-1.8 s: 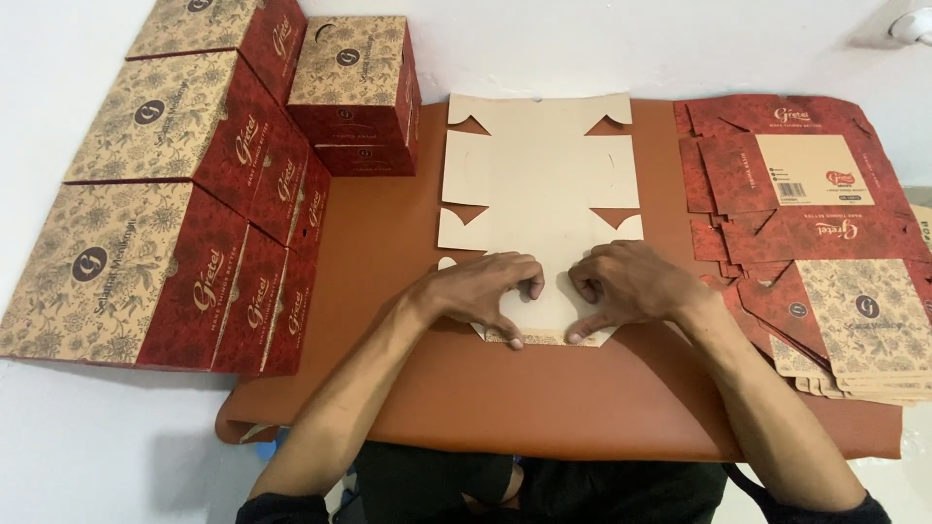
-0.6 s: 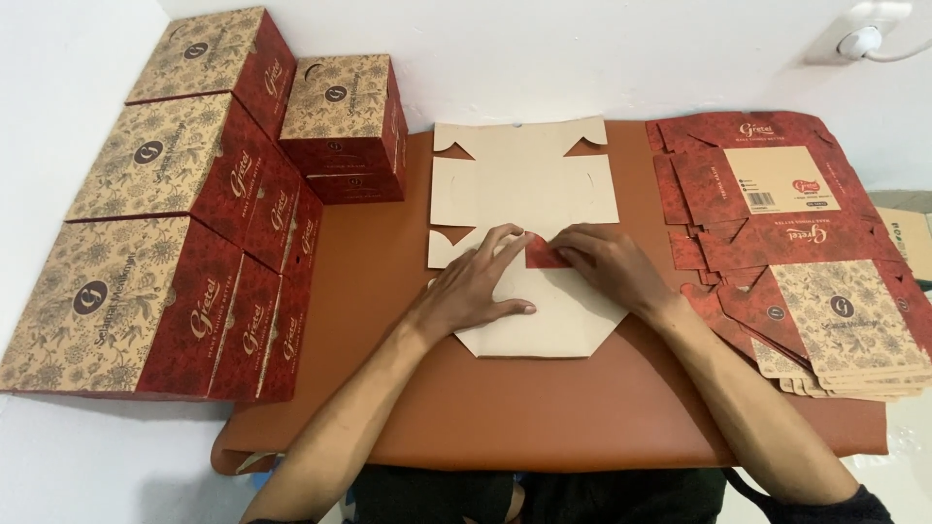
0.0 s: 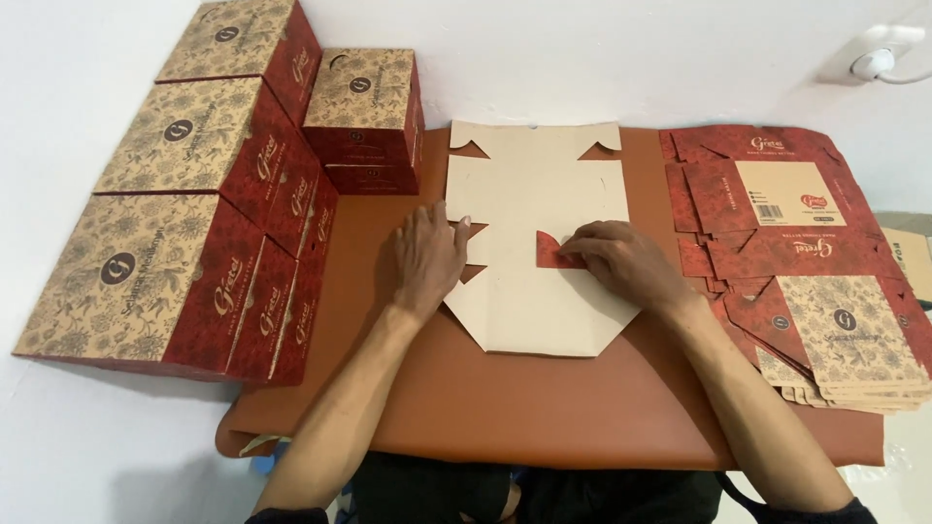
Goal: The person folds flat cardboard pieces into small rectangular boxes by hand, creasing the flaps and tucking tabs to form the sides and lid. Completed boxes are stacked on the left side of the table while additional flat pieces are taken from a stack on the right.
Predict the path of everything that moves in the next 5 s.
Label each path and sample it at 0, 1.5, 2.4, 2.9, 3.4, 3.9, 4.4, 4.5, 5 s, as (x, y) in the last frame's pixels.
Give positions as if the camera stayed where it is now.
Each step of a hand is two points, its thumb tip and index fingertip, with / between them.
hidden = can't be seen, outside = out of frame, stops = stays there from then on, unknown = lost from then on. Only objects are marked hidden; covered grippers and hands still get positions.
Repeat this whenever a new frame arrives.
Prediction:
red and tan cardboard box blank: (536, 236) (536, 234) (539, 236) (540, 235) (538, 238) (539, 217) (563, 213) (565, 213) (537, 227)
left hand: (469, 222)/(449, 210) (507, 255)/(502, 252) (529, 338)/(519, 320) (532, 367)/(520, 328) (528, 358)/(524, 350) (514, 234)/(500, 220) (517, 255)/(484, 176) (521, 267)/(487, 171) (503, 251)/(476, 196)
right hand: (583, 254)/(567, 251) (549, 271)/(543, 242) (616, 247)/(595, 231) (614, 247)/(595, 231) (611, 240)/(595, 229) (596, 251)/(597, 238) (636, 204)/(636, 194) (638, 203)/(640, 194) (592, 234)/(597, 204)

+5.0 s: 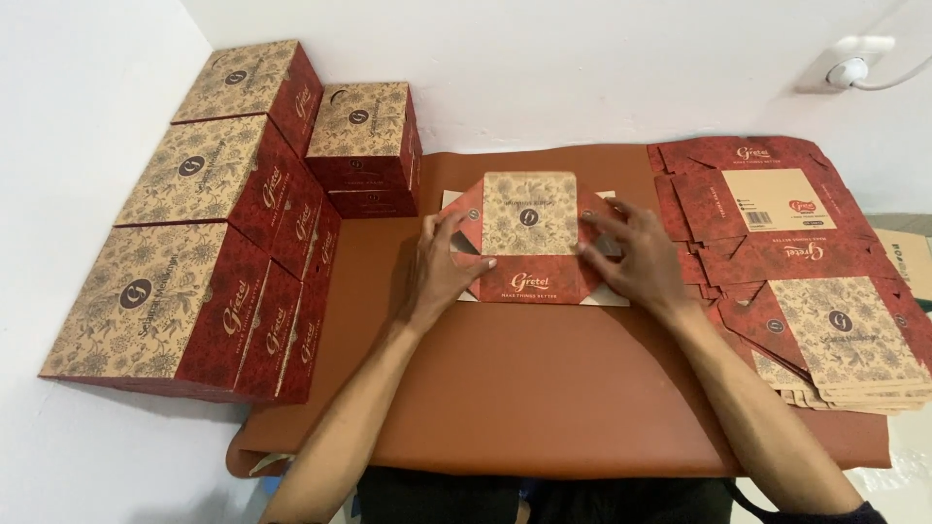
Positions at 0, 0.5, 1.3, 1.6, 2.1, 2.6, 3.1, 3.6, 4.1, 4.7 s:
red and tan cardboard box blank: (530, 242) (527, 247) (527, 247) (528, 245) (535, 241) (535, 256) (534, 256) (556, 313) (553, 313) (537, 269)
left hand: (497, 266)/(470, 215) (518, 284)/(507, 235) (510, 266)/(489, 214) (501, 279)/(475, 201) (479, 253)/(492, 249) (514, 292)/(521, 250) (528, 305)/(543, 252) (528, 334)/(545, 329) (534, 347)/(517, 305) (474, 244)/(488, 235)
right hand: (583, 246)/(587, 218) (547, 280)/(549, 237) (559, 261)/(568, 216) (567, 271)/(575, 205) (585, 251)/(598, 231) (556, 283)/(554, 258) (548, 280)/(539, 244) (566, 272)/(554, 243) (578, 256)/(589, 256) (586, 284)/(627, 292)

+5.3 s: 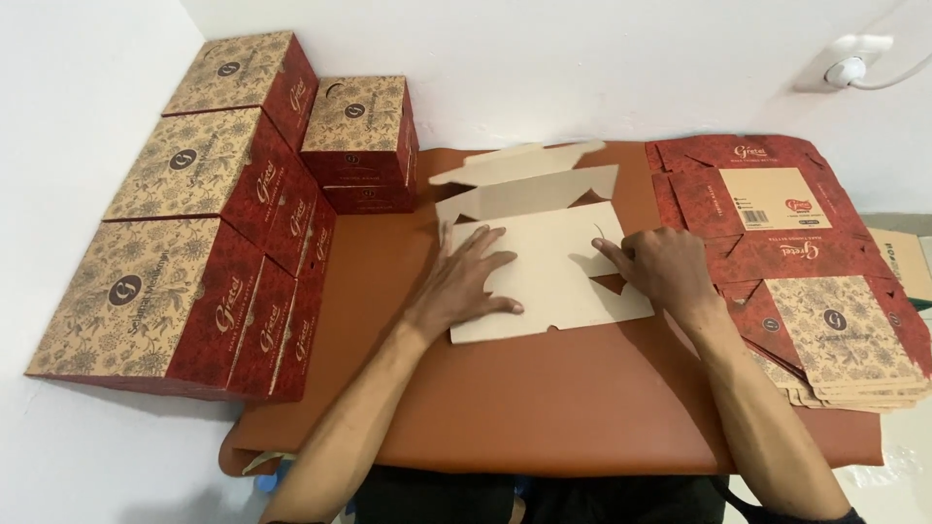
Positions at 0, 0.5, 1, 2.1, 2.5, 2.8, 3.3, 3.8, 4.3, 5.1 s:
left hand: (522, 311)/(512, 256) (515, 298)/(515, 256) (534, 316)/(543, 315) (487, 249)/(506, 242) (489, 287)/(485, 281) (492, 306)/(486, 301) (519, 326)/(533, 252) (495, 297)/(484, 294) (495, 358)/(513, 287) (501, 329)/(507, 285)
right hand: (603, 242)/(637, 270) (571, 265)/(558, 258) (589, 285)/(578, 278) (557, 306)/(532, 259) (557, 307)/(532, 307) (558, 306)/(531, 307) (552, 337)/(528, 270) (590, 296)/(620, 297) (568, 370)/(549, 295) (587, 355)/(552, 293)

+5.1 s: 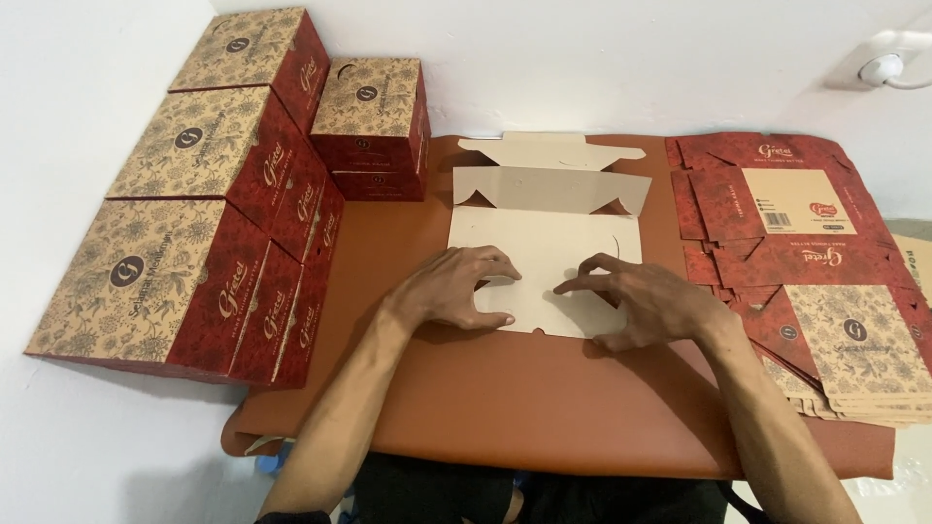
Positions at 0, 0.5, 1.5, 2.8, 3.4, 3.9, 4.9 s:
left hand: (508, 326)/(515, 281) (503, 307)/(510, 287) (547, 292)/(545, 242) (544, 335)/(545, 297) (553, 321)/(552, 261) (531, 303)/(556, 275) (476, 236)/(471, 207)
right hand: (595, 356)/(562, 291) (608, 291)/(601, 279) (544, 283)/(546, 233) (610, 223)/(608, 220) (606, 233)/(594, 210) (587, 244)/(582, 239) (569, 277)/(571, 260)

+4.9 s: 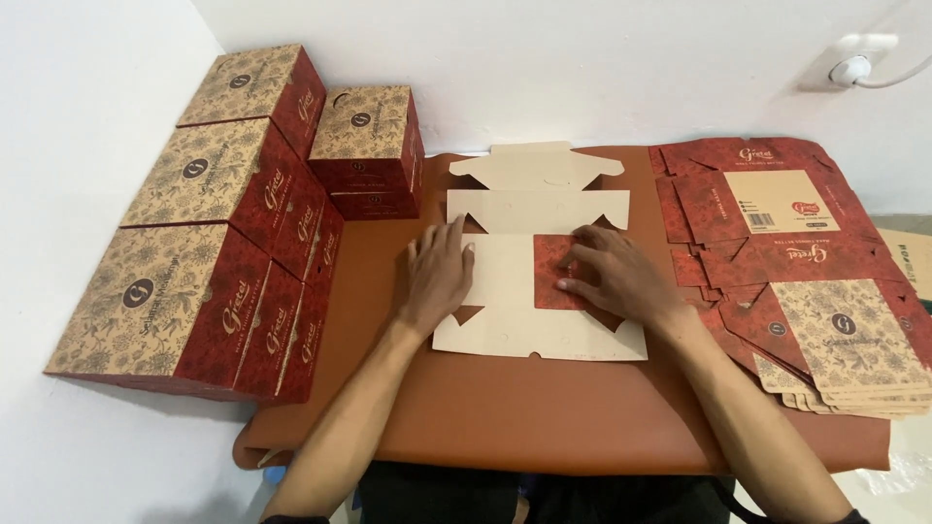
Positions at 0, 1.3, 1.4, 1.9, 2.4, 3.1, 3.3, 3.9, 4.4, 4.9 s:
red and tan cardboard box blank: (534, 253) (531, 255) (532, 255) (532, 255) (542, 240) (572, 237) (571, 236) (584, 241) stops
left hand: (469, 249)/(464, 221) (487, 276)/(481, 279) (486, 286)/(480, 292) (485, 292)/(481, 264) (464, 254)/(464, 210) (513, 330)/(537, 287) (518, 342)/(538, 293) (515, 276)/(507, 268) (517, 276)/(516, 267) (538, 282)/(532, 255)
right hand: (561, 284)/(563, 268) (556, 285)/(530, 268) (555, 286)/(535, 271) (589, 239)/(612, 196) (632, 218)/(634, 181) (624, 262)/(594, 221) (596, 253)/(596, 243) (559, 269)/(553, 258) (558, 269)/(554, 256) (551, 280)/(546, 267)

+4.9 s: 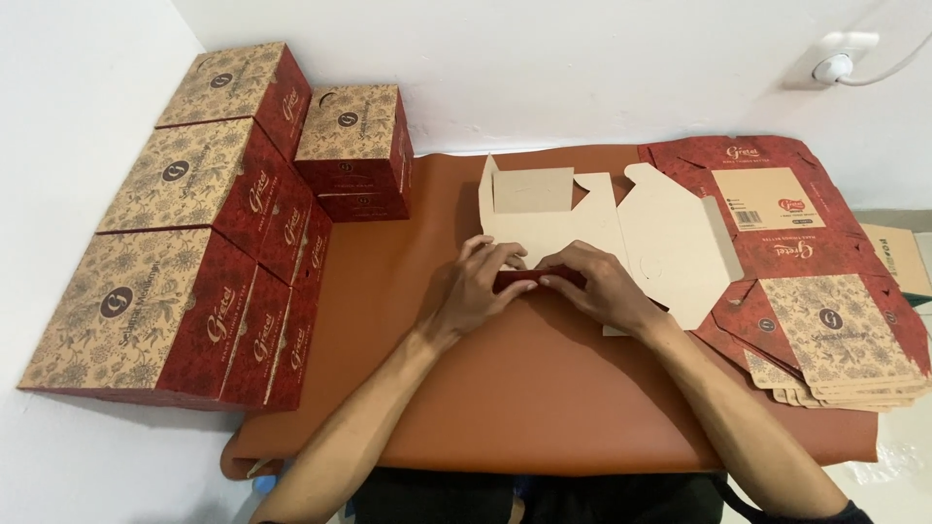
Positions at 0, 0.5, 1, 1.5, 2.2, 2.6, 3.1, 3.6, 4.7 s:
red and tan cardboard box blank: (580, 240) (581, 240) (582, 242) (550, 220) (554, 221) (553, 223) (546, 220) (537, 217) (538, 253)
left hand: (530, 283)/(524, 256) (518, 276)/(524, 246) (534, 288)/(533, 254) (491, 258)/(487, 227) (521, 280)/(524, 244) (523, 281)/(527, 243) (526, 285)/(532, 246) (524, 282)/(527, 236) (474, 291)/(502, 284)
right hand: (544, 281)/(538, 267) (548, 268)/(546, 261) (545, 278)/(543, 270) (597, 337)/(580, 253) (563, 262)/(561, 251) (561, 261)/(558, 249) (548, 278)/(548, 266) (542, 274)/(545, 260) (618, 219)/(593, 215)

